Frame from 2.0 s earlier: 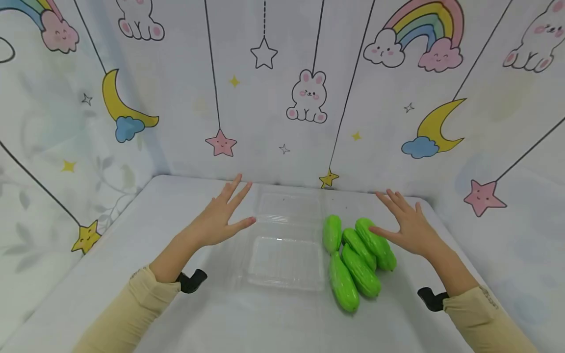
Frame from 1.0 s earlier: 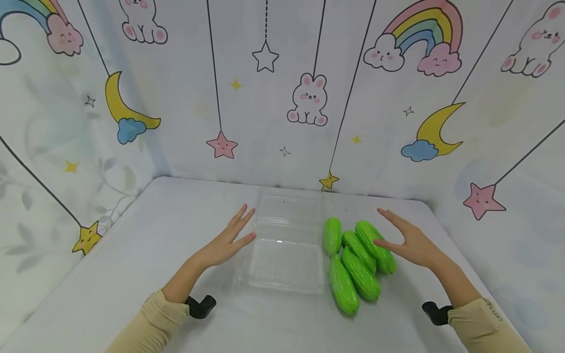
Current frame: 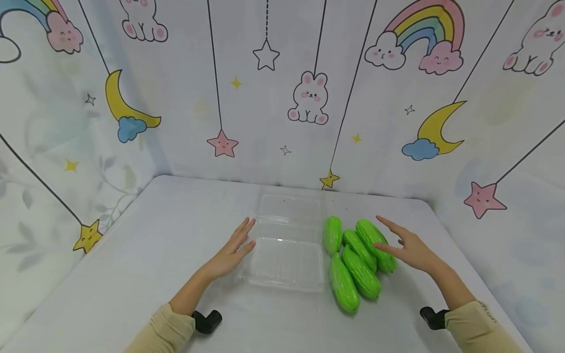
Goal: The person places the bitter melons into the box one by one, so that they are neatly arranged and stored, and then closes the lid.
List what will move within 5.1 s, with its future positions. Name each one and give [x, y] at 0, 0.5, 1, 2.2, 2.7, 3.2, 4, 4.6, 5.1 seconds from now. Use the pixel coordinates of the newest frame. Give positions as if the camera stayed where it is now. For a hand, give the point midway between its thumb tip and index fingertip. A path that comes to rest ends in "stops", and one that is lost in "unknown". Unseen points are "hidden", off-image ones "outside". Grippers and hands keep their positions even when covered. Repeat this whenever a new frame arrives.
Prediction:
green bitter melon: [372, 239] [372, 239] [372, 239] [373, 240] [373, 238] [364, 239] [348, 240] [331, 239] [314, 240]
right hand: [380, 232] [378, 235] [376, 237] [375, 239] [375, 237] [366, 237] [348, 238] [329, 238] [312, 239]

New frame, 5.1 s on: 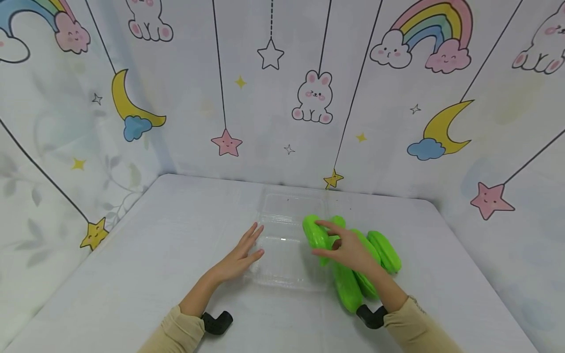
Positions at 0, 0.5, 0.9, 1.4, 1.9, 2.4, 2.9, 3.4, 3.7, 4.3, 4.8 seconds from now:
green bitter melon: [318, 240] [306, 242] [296, 246] [285, 248] [280, 251] [271, 253] [266, 252] stops
right hand: [315, 238] [304, 240] [292, 243] [282, 245] [276, 248] [268, 251] [264, 252] [266, 250] [270, 247] [284, 241] [297, 240]

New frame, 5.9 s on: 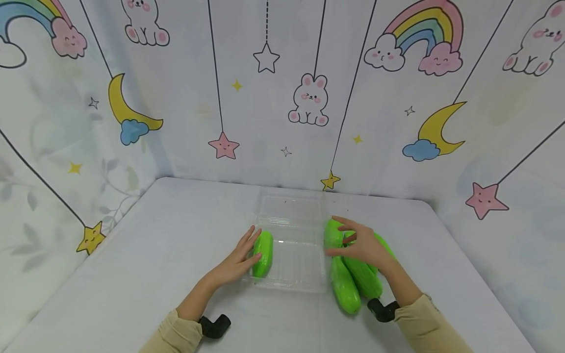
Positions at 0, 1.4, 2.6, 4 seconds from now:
right hand: [332, 235] [375, 236] [383, 245] [381, 250]

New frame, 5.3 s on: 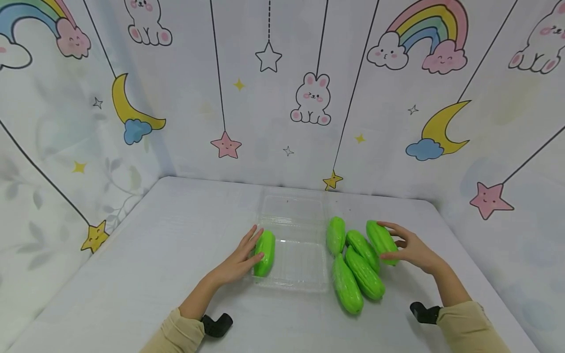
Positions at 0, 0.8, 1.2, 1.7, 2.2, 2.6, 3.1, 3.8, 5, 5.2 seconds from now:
green bitter melon: [383, 242] [362, 242] [351, 244] [340, 244] [326, 246] [314, 246] [303, 247] [287, 253] [283, 259] [283, 258]
right hand: [382, 240] [360, 240] [349, 242] [337, 242] [323, 244] [311, 244] [298, 245] [282, 251] stops

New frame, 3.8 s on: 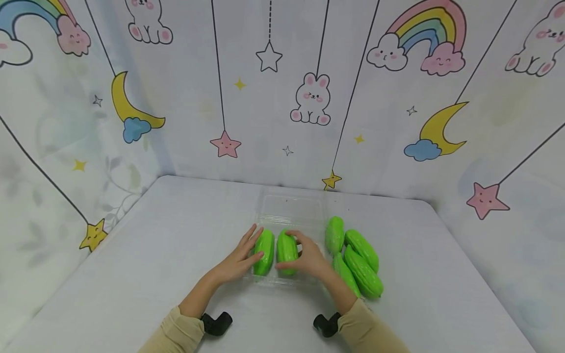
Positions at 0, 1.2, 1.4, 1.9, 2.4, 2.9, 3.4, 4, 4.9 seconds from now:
right hand: [282, 250] [277, 256] [280, 253] [289, 244] [304, 237] [320, 234] [339, 235] [353, 236] [360, 241]

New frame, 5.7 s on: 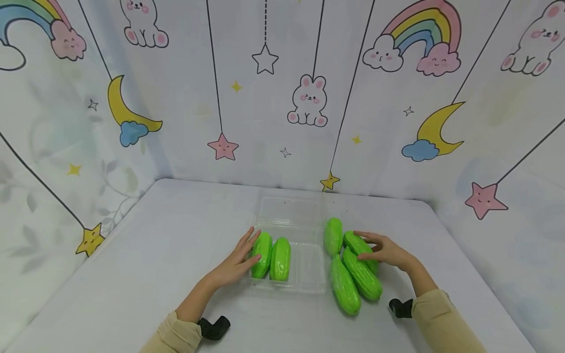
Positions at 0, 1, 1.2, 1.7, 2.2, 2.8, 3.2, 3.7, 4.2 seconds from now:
green bitter melon: [360, 249] [362, 250] [365, 249] [368, 246] [363, 245] [353, 245] [347, 248] [336, 246] [326, 246]
right hand: [359, 245] [362, 246] [364, 243] [367, 240] [362, 238] [352, 237] [344, 237] [335, 237] [325, 237]

